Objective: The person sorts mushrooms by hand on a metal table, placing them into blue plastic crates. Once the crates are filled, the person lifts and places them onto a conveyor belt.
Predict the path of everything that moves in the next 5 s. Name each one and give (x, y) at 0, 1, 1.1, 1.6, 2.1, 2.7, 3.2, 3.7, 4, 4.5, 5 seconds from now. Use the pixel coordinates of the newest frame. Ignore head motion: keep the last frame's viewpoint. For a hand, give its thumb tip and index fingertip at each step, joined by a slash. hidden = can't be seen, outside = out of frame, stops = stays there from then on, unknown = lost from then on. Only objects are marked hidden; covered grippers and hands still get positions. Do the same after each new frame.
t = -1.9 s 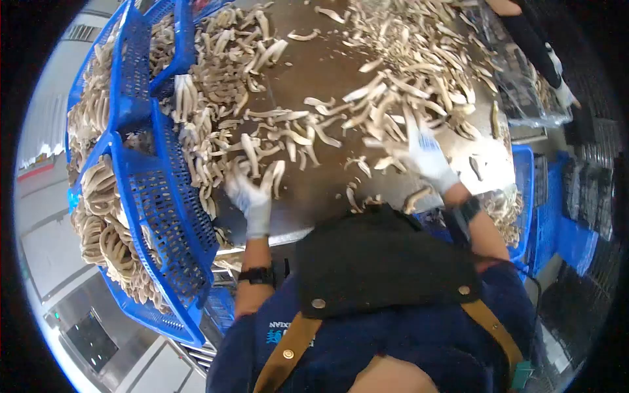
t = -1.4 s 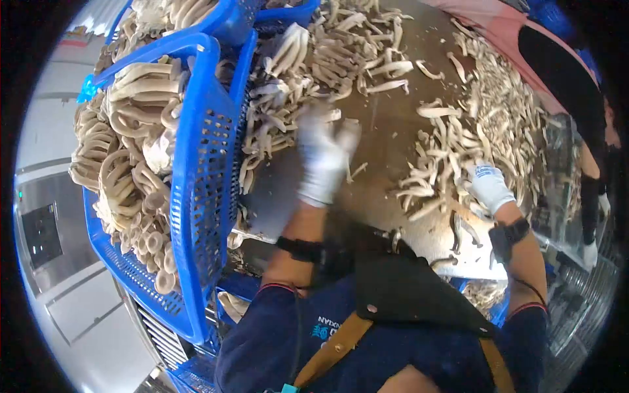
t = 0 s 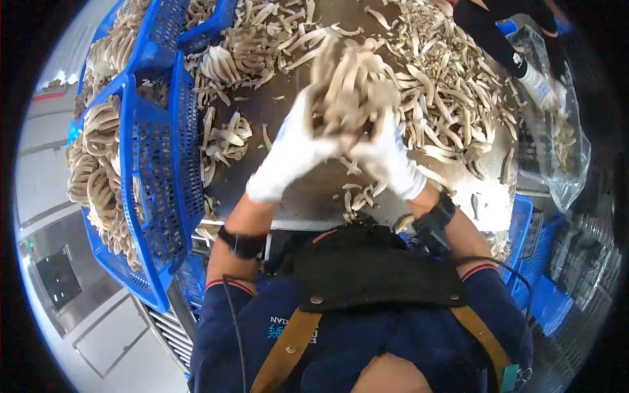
pile of loose mushrooms: (432, 108) (392, 98) (383, 100) (373, 97) (336, 101) (335, 117) (336, 138) (374, 139) (378, 141) (391, 137) (381, 124)
left hand: (352, 141)/(330, 85) (285, 139)/(269, 120) (293, 134)/(287, 120) (295, 124)/(301, 109) (254, 127)/(240, 114) (273, 123)/(271, 127) (289, 152)/(274, 133) (242, 138)/(229, 123) (280, 170)/(281, 156) (291, 139)/(293, 132) (315, 120)/(308, 110)
right hand: (341, 150)/(357, 95) (375, 119)/(386, 102) (375, 116)/(389, 101) (312, 114)/(320, 99) (307, 76)/(305, 59) (350, 93)/(345, 77) (356, 116)/(353, 83) (343, 159)/(344, 134) (277, 188)/(281, 165) (351, 147)/(357, 128) (348, 182)/(338, 176)

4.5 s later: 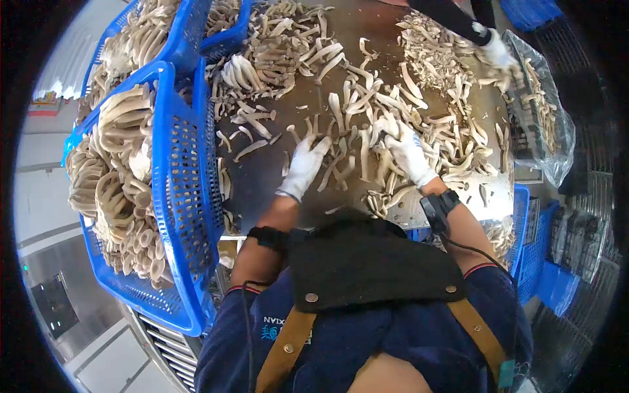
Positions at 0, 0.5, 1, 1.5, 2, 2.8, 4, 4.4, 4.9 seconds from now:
large mushroom cluster: (265, 67) (265, 67) (267, 73) (281, 58) stops
pile of loose mushrooms: (413, 138) (395, 130) (409, 120) (409, 120) (409, 120) (409, 120) (405, 118) (411, 113) (411, 113)
left hand: (329, 140)/(327, 136) (342, 126)/(333, 118) (255, 74)/(247, 70) (344, 121)/(334, 107) (375, 213)/(384, 190) (363, 173)/(359, 150) (345, 120)/(329, 109) (248, 77)/(219, 74) (351, 144)/(330, 98)
right hand: (382, 147)/(385, 131) (375, 183)/(366, 178) (351, 164)/(346, 150) (352, 128)/(343, 125) (373, 210)/(379, 184) (379, 170)/(371, 155) (386, 121)/(385, 110) (366, 183)/(351, 178) (344, 121)/(340, 107)

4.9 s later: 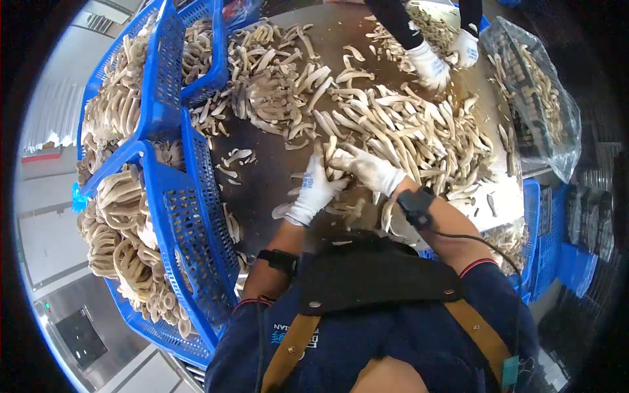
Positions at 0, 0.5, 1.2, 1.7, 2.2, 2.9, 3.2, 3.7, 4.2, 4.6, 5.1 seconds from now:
large mushroom cluster: (270, 98) (270, 98) (270, 98) (270, 98) (275, 85) (289, 96) (245, 178) (336, 174) (348, 171) stops
pile of loose mushrooms: (413, 138) (422, 155) (413, 150) (408, 147) (403, 143) (414, 137) stops
left hand: (348, 183)/(320, 139) (327, 173)/(354, 159) (322, 166)/(336, 156) (315, 212)/(297, 191) (271, 83)/(252, 67) (262, 123)/(269, 110) (248, 213)/(244, 192) (337, 209)/(324, 174) (345, 185)/(335, 161) (332, 180)/(330, 161) (329, 174)/(331, 164)
right hand: (336, 167)/(332, 147) (360, 220)/(358, 192) (398, 165)/(395, 137) (402, 215)/(395, 201) (416, 147)/(425, 131) (293, 126)/(308, 74) (271, 230)/(257, 146) (340, 168)/(330, 165) (359, 192)/(365, 191) (369, 188)/(371, 173) (364, 190)/(364, 181)

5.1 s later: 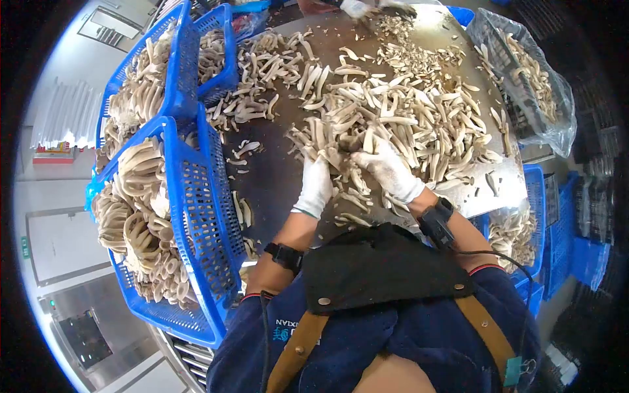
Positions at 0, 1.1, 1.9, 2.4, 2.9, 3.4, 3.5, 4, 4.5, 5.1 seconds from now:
large mushroom cluster: (340, 145) (346, 157) (345, 158) hidden hidden hidden hidden hidden hidden hidden
pile of loose mushrooms: (413, 123) (413, 123) (413, 123) (413, 123) (413, 123) (397, 131) (397, 129) (386, 125) (394, 117) (409, 129)
left hand: (326, 149)/(328, 142) (341, 157)/(343, 149) (335, 164)/(339, 158) (340, 169)/(344, 171) (305, 137)/(312, 136) (287, 145)/(290, 145) (280, 148)/(284, 147) (311, 129)/(292, 116) (344, 136)/(343, 108) (330, 146)/(326, 141)
right hand: (355, 155)/(355, 148) (358, 151)/(357, 152) (358, 157)/(363, 136) (366, 158)/(365, 142) (321, 142)/(323, 137) (347, 133)/(345, 115) (339, 140)/(338, 121) (345, 153)/(348, 138) (357, 120)/(356, 112) (357, 135)/(363, 112)

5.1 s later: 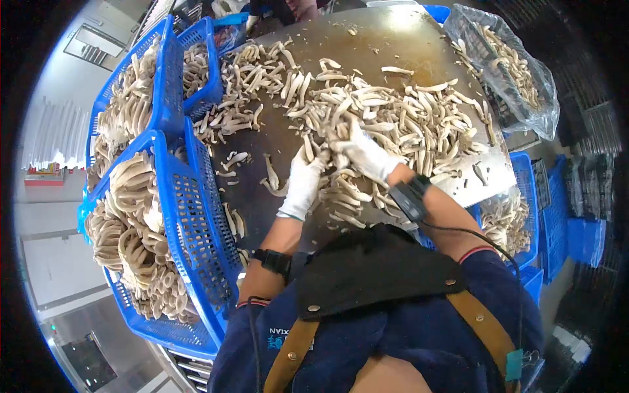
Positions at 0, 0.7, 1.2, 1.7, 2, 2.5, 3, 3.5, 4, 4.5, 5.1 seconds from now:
pile of loose mushrooms: (393, 128) (390, 120) (401, 79) (396, 67) (416, 69) (434, 72) (438, 82) (426, 76) (419, 76) (413, 68) (413, 68)
left hand: (316, 150)/(312, 145) (338, 111)/(325, 105) (245, 131)/(222, 111) (363, 74)/(365, 76) (388, 75)/(397, 78) (426, 79)/(420, 84) (407, 84)/(401, 87) (422, 82)/(400, 61) (444, 111)/(442, 100) (417, 94)/(410, 90) (451, 95)/(441, 96)
right hand: (343, 137)/(347, 114) (372, 177)/(357, 161) (430, 157)/(437, 138) (421, 87)/(423, 70) (411, 88)/(411, 85) (439, 96)/(440, 85) (483, 137)/(492, 121) (458, 127)/(465, 116) (471, 125)/(471, 112) (439, 99)/(453, 95) (452, 105)/(446, 100)

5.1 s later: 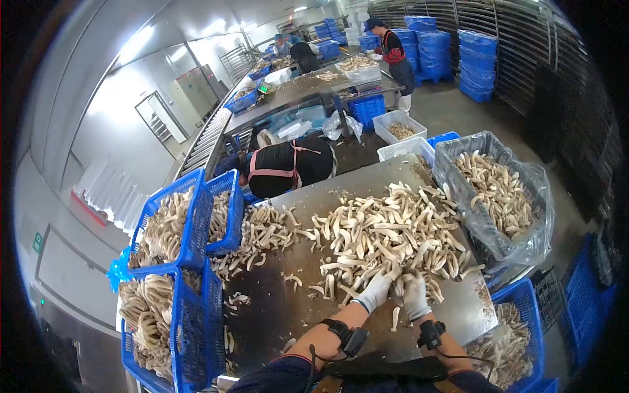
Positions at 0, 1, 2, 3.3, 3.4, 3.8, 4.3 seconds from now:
blue plastic crate of mushrooms: (500, 347) (500, 347) (500, 347) (479, 374) (488, 374) outside (490, 363)
left hand: (397, 269)/(396, 266) (357, 280)/(340, 264) (337, 284)/(330, 266) (505, 332)/(508, 315) (502, 325)/(500, 311) (505, 358)/(500, 358) (466, 284)/(458, 284)
right hand: (402, 275)/(400, 270) (401, 272)/(404, 253) (469, 359)/(480, 352) outside outside unknown

